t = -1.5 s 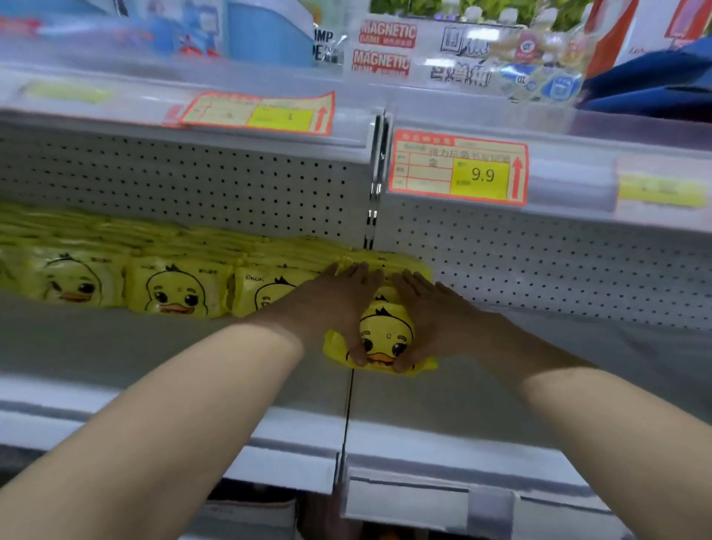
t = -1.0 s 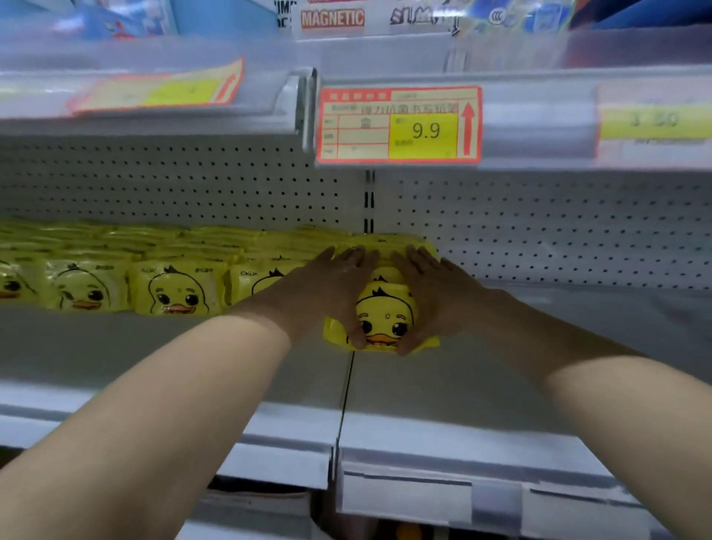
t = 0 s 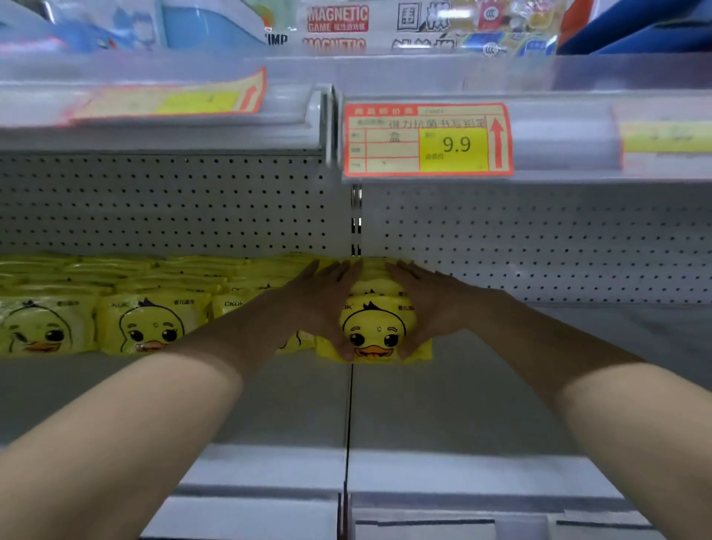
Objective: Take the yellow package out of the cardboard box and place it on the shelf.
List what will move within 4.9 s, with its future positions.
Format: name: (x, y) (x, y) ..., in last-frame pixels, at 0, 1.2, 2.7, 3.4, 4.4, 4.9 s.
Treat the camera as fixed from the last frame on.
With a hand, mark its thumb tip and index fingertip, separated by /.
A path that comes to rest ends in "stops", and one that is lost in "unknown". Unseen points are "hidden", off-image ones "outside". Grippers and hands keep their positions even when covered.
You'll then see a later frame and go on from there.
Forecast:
left hand: (352, 359)/(359, 258) (353, 359)/(361, 257) (365, 343)/(366, 293) (366, 343)/(375, 274) (366, 348)/(359, 255) (390, 326)/(366, 254)
right hand: (400, 357)/(388, 260) (417, 351)/(389, 262) (387, 351)/(392, 296) (388, 346)/(386, 272) (373, 341)/(384, 258) (409, 243)/(414, 254)

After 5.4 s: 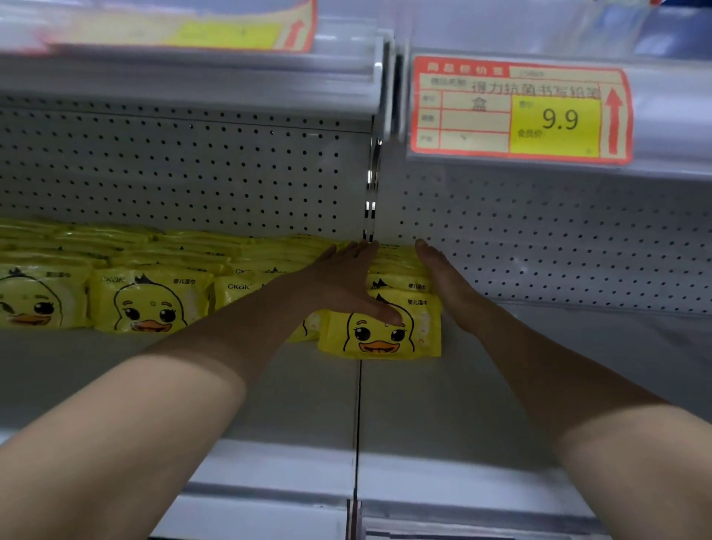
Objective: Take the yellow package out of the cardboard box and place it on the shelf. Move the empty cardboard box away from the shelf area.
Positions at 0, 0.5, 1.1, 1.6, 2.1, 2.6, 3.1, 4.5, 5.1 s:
stack of yellow duck wipe packages: (380, 318) (380, 319) (365, 315) (376, 318) (386, 317) stops
left hand: (396, 322)/(376, 240) (307, 261)/(307, 238) (303, 327)/(319, 243) (346, 354)/(358, 261) (362, 346)/(365, 257) (239, 362)/(233, 257) outside unknown
right hand: (420, 233)/(423, 244) (361, 234)/(367, 232) (336, 342)/(367, 251) (371, 344)/(394, 263) (385, 339)/(398, 262) (319, 326)/(344, 255) (58, 339)/(106, 265) outside outside

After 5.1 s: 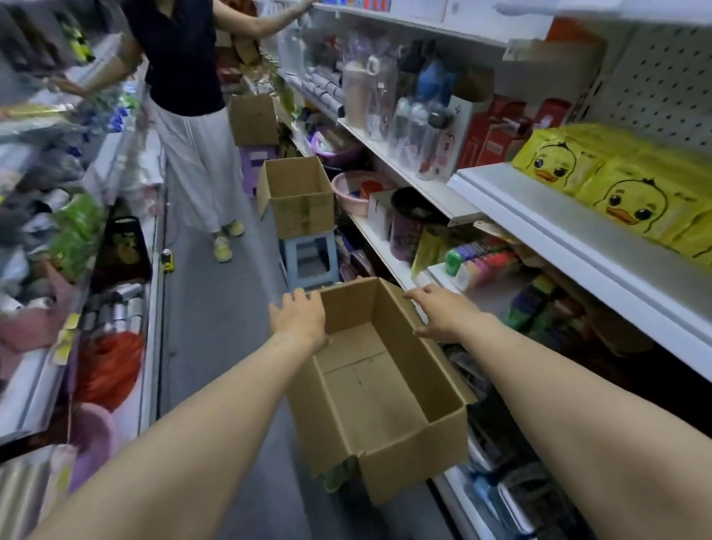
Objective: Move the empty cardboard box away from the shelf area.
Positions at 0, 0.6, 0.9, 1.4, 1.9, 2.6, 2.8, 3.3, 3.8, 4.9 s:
empty open cardboard box: (376, 384) (371, 384) (371, 388) (371, 387) (365, 402) outside outside outside hidden hidden
left hand: (333, 337)/(312, 299) (331, 360)/(308, 363) (324, 365)/(301, 359) (319, 368)/(304, 363) (307, 368)/(297, 358) (340, 455)/(342, 445) (368, 506)/(373, 495) outside unknown
right hand: (412, 334)/(405, 292) (406, 330)/(409, 316) (406, 333)/(410, 322) (408, 334)/(405, 327) (414, 356)/(413, 350) (484, 530)/(487, 524) outside outside unknown

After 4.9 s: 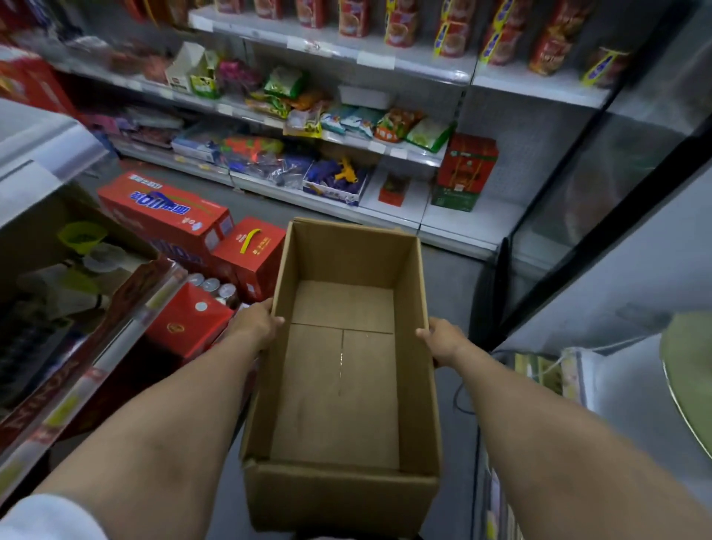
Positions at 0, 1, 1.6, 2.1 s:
empty open cardboard box: (345, 367) (362, 255) (354, 250) (351, 248)
left hand: (282, 317)/(280, 306) (320, 232)/(317, 227) (326, 241)/(314, 234) (340, 220)/(326, 229)
right hand: (417, 329)/(421, 328) (408, 249)/(410, 254) (390, 256)/(402, 255) (382, 234)/(390, 231)

